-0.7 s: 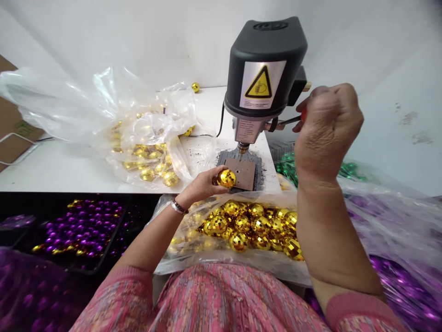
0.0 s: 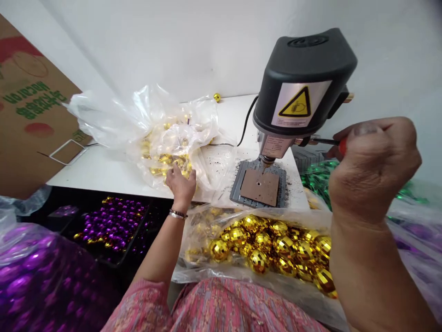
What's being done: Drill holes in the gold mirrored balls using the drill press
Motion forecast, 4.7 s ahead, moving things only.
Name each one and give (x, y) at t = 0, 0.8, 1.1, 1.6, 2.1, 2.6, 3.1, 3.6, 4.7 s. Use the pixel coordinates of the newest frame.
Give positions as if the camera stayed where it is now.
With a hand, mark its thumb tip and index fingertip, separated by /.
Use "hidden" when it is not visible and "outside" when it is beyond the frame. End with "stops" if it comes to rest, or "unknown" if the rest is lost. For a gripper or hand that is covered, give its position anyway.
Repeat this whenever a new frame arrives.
drill press lever with red knob: (343, 147) (342, 150) (340, 153) (340, 156) (336, 159) (359, 101) (354, 85) (355, 84) (334, 178)
gold mirrored ball: hidden hidden hidden (198, 182) (202, 177) (232, 179) (252, 174) (260, 176) (263, 178)
left hand: (190, 169)/(174, 161) (164, 174)/(166, 165) (167, 183)/(173, 174) (195, 189)/(198, 187) (205, 185)/(197, 174) (229, 179)/(232, 175) (258, 176)/(254, 172) (263, 184)/(259, 168) (266, 188)/(263, 169)
right hand: (371, 126)/(343, 143) (368, 132)/(342, 152) (364, 135)/(338, 153) (362, 141)/(336, 153) (358, 144)/(332, 152) (383, 71)/(354, 105) (390, 44)/(361, 83) (383, 43)/(364, 81) (323, 171)/(311, 170)

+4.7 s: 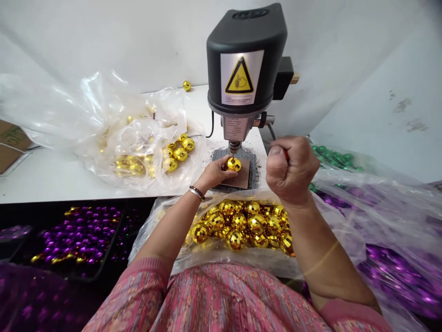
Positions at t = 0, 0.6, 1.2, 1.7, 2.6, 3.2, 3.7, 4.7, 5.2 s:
drill press lever with red knob: (284, 154) (271, 158) (290, 114) (287, 120) (293, 88) (293, 90) (291, 147) (285, 124) (294, 92)
gold mirrored ball: (170, 165) (170, 165) (170, 165) (186, 165) (223, 163) (232, 163) (234, 164) (233, 164) (216, 207)
left hand: (237, 174)/(234, 156) (238, 174)/(236, 160) (221, 194)/(224, 182) (187, 159)/(184, 154) (230, 167)/(228, 161) (237, 171)/(234, 158) (238, 172)/(235, 158) (237, 173)/(236, 162) (207, 206)/(219, 189)
right hand: (274, 149)/(267, 150) (275, 154)/(266, 151) (312, 89)/(298, 113) (311, 95)/(286, 115) (306, 50)/(306, 88) (304, 53)/(307, 90) (283, 137)/(274, 145) (301, 108)/(286, 128) (312, 51)/(298, 93)

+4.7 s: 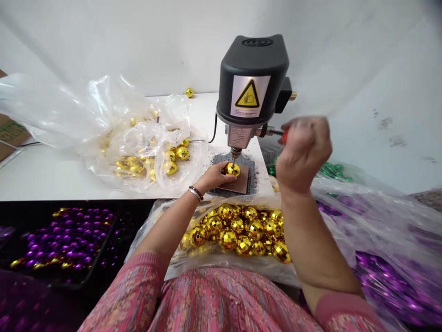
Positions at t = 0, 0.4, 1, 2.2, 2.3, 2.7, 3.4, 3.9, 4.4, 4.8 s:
drill press lever with red knob: (285, 136) (293, 109) (293, 120) (296, 86) (296, 85) (295, 85) (288, 157) (276, 160) (273, 161) (291, 116)
gold mirrored ball: (233, 170) (215, 211) (211, 249) stops
gold mirrored ball: (170, 168) (170, 168) (170, 168) (228, 168) (229, 168) (235, 170) (234, 171) (234, 171) (234, 171) (233, 186)
left hand: (237, 178)/(235, 168) (209, 209)/(220, 193) (169, 173)/(171, 162) (231, 174)/(227, 162) (231, 175)/(227, 162) (235, 181)/(236, 164) (237, 181)/(234, 162) (237, 181)/(236, 165) (237, 182)/(236, 165) (236, 200)/(238, 178)
right hand: (299, 124)/(286, 140) (308, 79)/(296, 110) (309, 92)/(295, 121) (313, 58)/(301, 82) (315, 57)/(302, 81) (315, 57)/(298, 83) (276, 152)/(271, 157) (272, 161)/(267, 159) (275, 160)/(269, 162) (309, 91)/(296, 114)

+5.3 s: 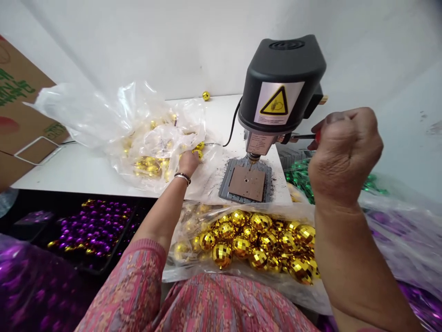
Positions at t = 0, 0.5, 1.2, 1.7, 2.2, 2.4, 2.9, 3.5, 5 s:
drill press lever with red knob: (319, 136) (315, 141) (326, 130) (325, 130) (318, 144) (325, 157) (308, 174) (301, 166) (316, 145)
gold mirrored ball: (192, 155) (200, 152) (237, 172) (245, 173) (249, 175) (250, 176) (249, 175) (248, 176) hidden
left hand: (197, 152)/(197, 153) (206, 156)/(202, 151) (242, 175)/(236, 166) (249, 179)/(245, 168) (251, 185)/(248, 167) (251, 186)/(249, 168) (251, 185)/(250, 169) (252, 186)/(250, 171) (189, 166)/(187, 157)
right hand: (341, 110)/(325, 134) (331, 124)/(317, 138) (335, 108)/(325, 133) (328, 106)/(330, 132) (319, 130)/(315, 145) (313, 147)/(305, 155) (298, 167)/(291, 167) (313, 160)/(297, 164) (338, 124)/(312, 143)

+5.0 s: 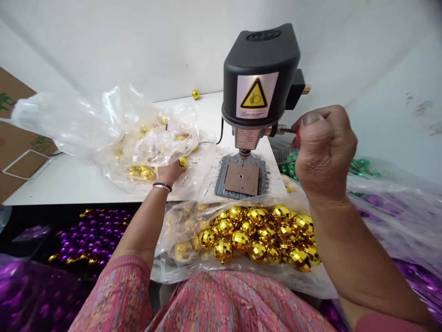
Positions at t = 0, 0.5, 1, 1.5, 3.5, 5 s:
drill press lever with red knob: (299, 135) (301, 131) (306, 127) (306, 129) (304, 126) (299, 142)
gold mirrored ball: (182, 162) (212, 169) (235, 169) (242, 171) (233, 178) hidden
left hand: (184, 166)/(181, 158) (211, 170)/(213, 164) (238, 175)/(231, 162) (240, 181)/(241, 162) (236, 188)/(235, 169) (191, 151)/(189, 155)
right hand: (316, 111)/(296, 132) (310, 112)/(298, 132) (314, 108)/(296, 129) (316, 111)/(296, 132) (317, 98)/(307, 126) (316, 121)/(295, 140)

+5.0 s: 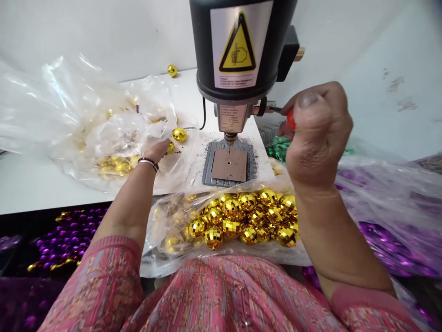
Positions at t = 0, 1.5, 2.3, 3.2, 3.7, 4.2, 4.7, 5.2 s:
drill press lever with red knob: (291, 119) (299, 116) (295, 136) (297, 84) (299, 92) (295, 102) (293, 106) (291, 109)
gold mirrored ball: (169, 146) (225, 157) (231, 158) (227, 160) hidden hidden hidden hidden
gold mirrored ball: (180, 135) (180, 135) (180, 135) (180, 135) (180, 135) (176, 138) (173, 142) (170, 171)
left hand: (172, 140)/(170, 144) (229, 167)/(225, 148) (232, 169)/(231, 149) (230, 172)/(229, 152) (201, 196)/(205, 184) unknown
right hand: (315, 89)/(285, 118) (309, 88)/(286, 119) (278, 124)/(278, 138) (317, 41)/(299, 91) (331, 40)/(305, 87) (320, 59)/(294, 100) (316, 65)/(297, 102) (314, 76)/(295, 106)

